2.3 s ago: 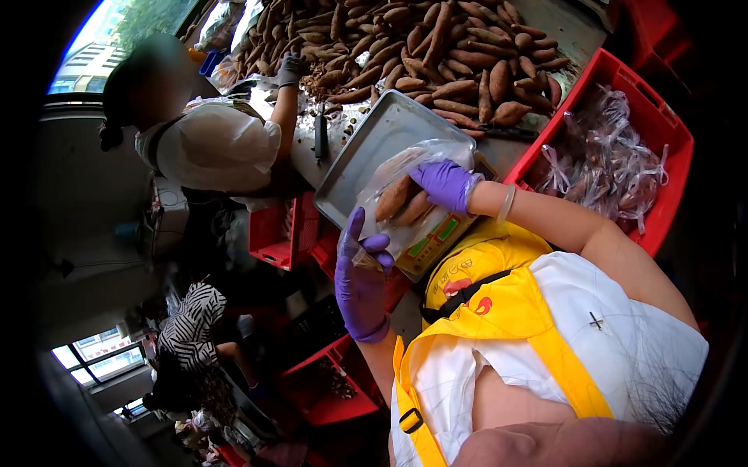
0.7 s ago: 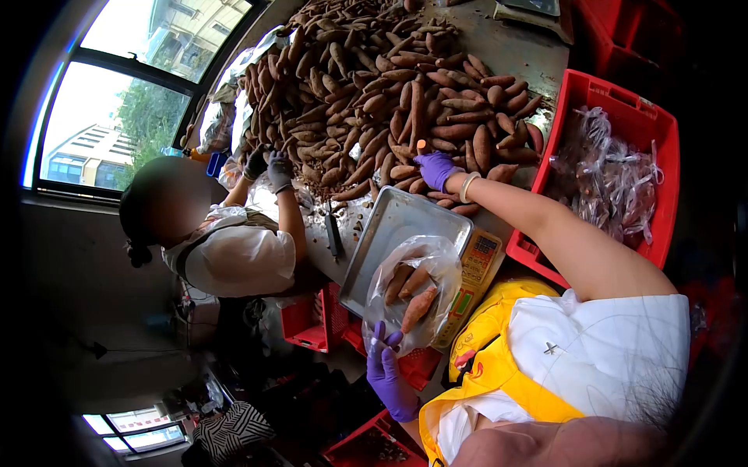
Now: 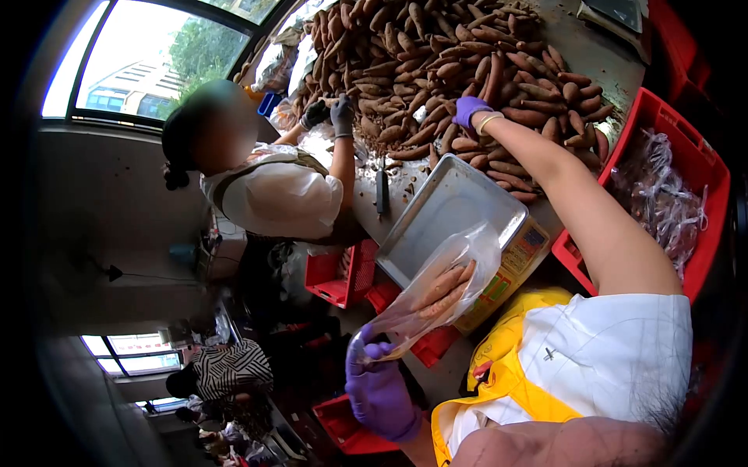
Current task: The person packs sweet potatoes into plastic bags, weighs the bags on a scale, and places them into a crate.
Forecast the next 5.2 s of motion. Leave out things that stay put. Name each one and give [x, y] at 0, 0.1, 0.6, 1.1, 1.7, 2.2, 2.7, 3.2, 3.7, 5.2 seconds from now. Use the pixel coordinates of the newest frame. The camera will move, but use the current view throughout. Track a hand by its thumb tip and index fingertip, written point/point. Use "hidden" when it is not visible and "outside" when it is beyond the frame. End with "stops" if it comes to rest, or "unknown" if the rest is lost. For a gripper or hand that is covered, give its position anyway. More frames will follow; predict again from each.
clear plastic bag of sweet potatoes: [439, 290] [430, 316] [377, 390] [372, 389] [422, 284] [429, 289] [435, 283] [435, 283] [447, 270] [447, 272]
sweet potato: [444, 302] [435, 329] hidden hidden hidden hidden hidden hidden hidden hidden
sweet potato: hidden [425, 123] [442, 231] [436, 237] [446, 191] [423, 254] [427, 273] [427, 273] hidden hidden
left hand: [345, 389]/[362, 335] [321, 420]/[338, 359] outside/[304, 437] [305, 463]/[305, 427] [354, 360]/[369, 307] [405, 333]/[387, 305] [395, 350]/[357, 340] [465, 319]/[459, 314] [394, 324]/[384, 321] [394, 264]/[387, 253]
right hand: [451, 120]/[457, 111] [430, 135]/[433, 127] [444, 197]/[431, 180] [436, 220]/[419, 208] [441, 219]/[422, 201] [450, 255]/[439, 247] [487, 274]/[474, 216] [468, 345]/[419, 317] [502, 194]/[491, 173] [487, 296]/[490, 290]

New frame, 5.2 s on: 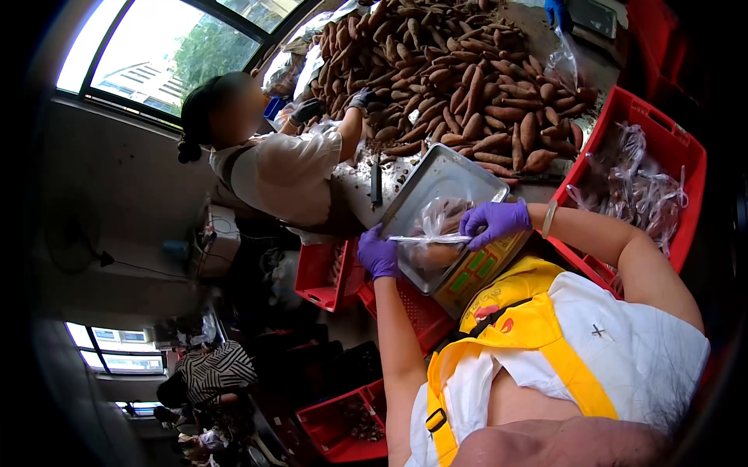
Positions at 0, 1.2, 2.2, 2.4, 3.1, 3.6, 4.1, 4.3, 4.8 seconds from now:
clear plastic bag of sweet potatoes: [435, 237] [434, 238] [661, 249] [652, 256] [658, 251] hidden hidden hidden hidden
tied plastic bag of sweet potatoes: hidden [634, 259] [634, 259] [634, 259] [647, 251] [635, 238] [646, 237] hidden hidden
left hand: [385, 237]/[379, 226] [377, 239]/[374, 227] [614, 241]/[621, 225] [617, 254]/[628, 240] [598, 230]/[602, 226] [604, 236]/[612, 223] [591, 257]/[598, 237] [594, 245]/[599, 229] [454, 276]/[451, 267]
right hand: [473, 250]/[475, 246] [434, 234]/[437, 232] [658, 258]/[662, 254] [649, 263]/[659, 254] [647, 264]/[650, 260] [617, 255]/[618, 252] [632, 260]/[637, 254] [632, 212]/[637, 199] [570, 72]/[601, 65]

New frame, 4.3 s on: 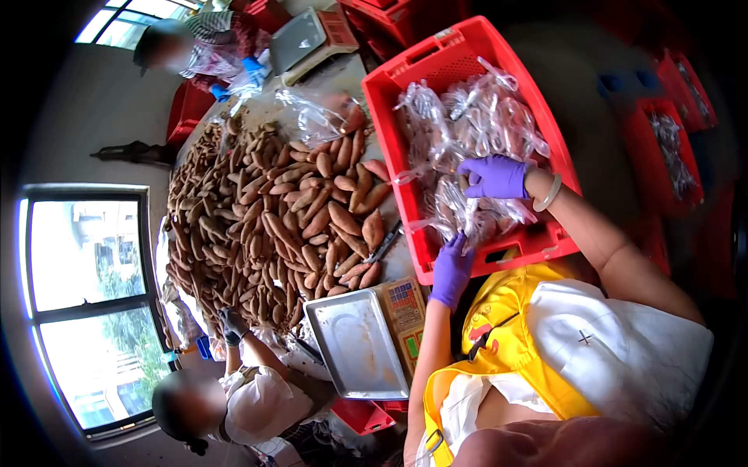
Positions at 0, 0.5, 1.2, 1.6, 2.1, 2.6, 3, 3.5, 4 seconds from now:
clear plastic bag of sweet potatoes: [326, 117] [326, 117] [266, 202] [289, 371] [344, 384] [341, 382] [337, 388] [339, 367] [338, 354]
left hand: [472, 251]/[463, 233] [400, 390]/[394, 383] [379, 427]/[372, 422] [305, 377]/[286, 382] [332, 398]/[315, 416] [339, 420]/[320, 419] [342, 432]/[325, 445] [337, 389]/[329, 387] [333, 362]/[310, 374]
right hand: [471, 193]/[465, 170] [317, 132]/[329, 89] [209, 194]/[209, 201] [205, 340]/[215, 351] [280, 420]/[291, 417] [299, 345]/[309, 348] [303, 335]/[305, 327] [358, 389]/[348, 387] [355, 353]/[348, 350]

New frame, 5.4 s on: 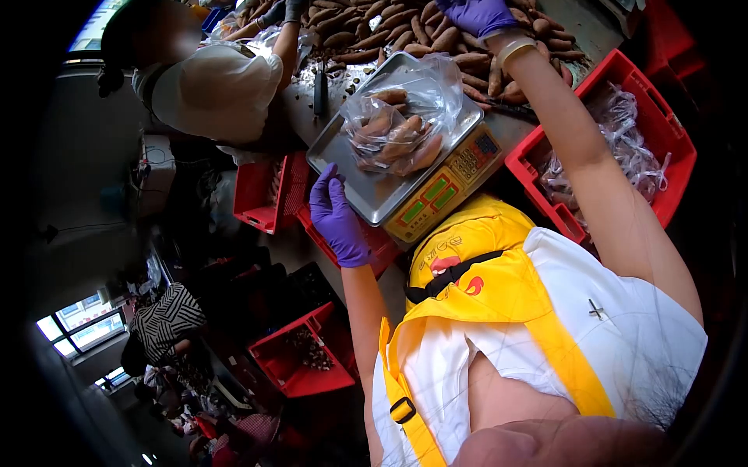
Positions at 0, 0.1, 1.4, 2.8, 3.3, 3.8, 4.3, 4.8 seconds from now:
clear plastic bag of sweet potatoes: [400, 126] [400, 126] [394, 135] [318, 393] [342, 375] [387, 186] [362, 155] [379, 156]
sweet potato: hidden hidden [370, 119] [424, 135] [424, 135] [431, 97] [369, 137] hidden
left hand: [337, 179]/[332, 168] [337, 173]/[325, 162] [368, 133]/[314, 119] [274, 442]/[273, 439] [276, 435]/[284, 441] [253, 241]/[253, 242] [287, 177]/[291, 173] [320, 189]/[258, 180]
right hand: outside outside [393, 131]/[386, 115] [440, 87]/[434, 48] [438, 108]/[404, 94] [438, 112]/[432, 100] [368, 161]/[352, 139] [429, 135]/[427, 91]

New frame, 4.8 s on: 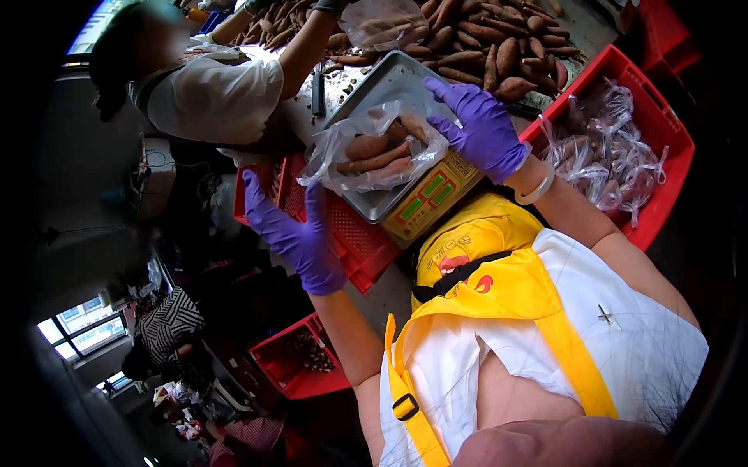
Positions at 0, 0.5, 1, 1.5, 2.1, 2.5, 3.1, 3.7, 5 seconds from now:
clear plastic bag of sweet potatoes: [376, 149] [399, 150] [378, 167] [396, 164] [418, 159] [416, 164] [487, 145] [625, 219] [612, 205]
left hand: [319, 182]/[257, 174] [315, 175]/[325, 169] [319, 158]/[313, 131] [368, 141]/[366, 125] [370, 168]/[381, 162] [379, 146]/[384, 136] [400, 108]/[400, 86] [439, 179]/[446, 167] [461, 184]/[466, 175]
right hand: [425, 129]/[422, 86] [482, 116]/[488, 110] [369, 112]/[343, 115] [370, 135]/[358, 128] [430, 186]/[430, 182] [371, 143]/[361, 130] [504, 132]/[507, 122] [609, 207]/[611, 203] [605, 218]/[606, 216]

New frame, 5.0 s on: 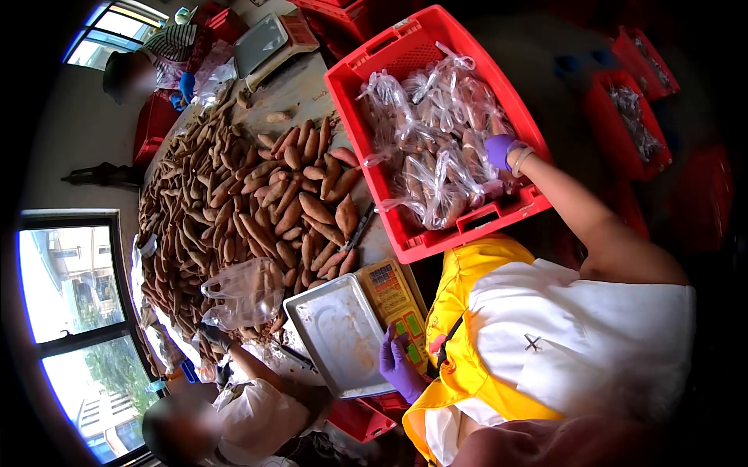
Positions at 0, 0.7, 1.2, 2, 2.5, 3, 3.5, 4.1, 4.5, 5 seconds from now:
clear plastic bag of sweet potatoes: [245, 293] [245, 293] [242, 334] [342, 381] [349, 384] [334, 376] [337, 370] [339, 392] [349, 382] [360, 363]
left hand: [395, 341]/[392, 329] [394, 343]/[390, 334] [419, 411]/[415, 404] [351, 412]/[339, 436] [357, 403]/[338, 437] [297, 428]/[303, 417] [321, 427]/[303, 398] [322, 416]/[304, 408] [333, 387]/[325, 382] [336, 391]/[333, 393]
right hand: [492, 163]/[490, 158] [309, 203]/[304, 194] [213, 342]/[218, 341] [307, 347]/[258, 340] [328, 383]/[273, 362] [285, 344]/[291, 347] [311, 345]/[276, 347] [308, 394]/[294, 398] [325, 394]/[316, 399] [380, 363]/[378, 357]

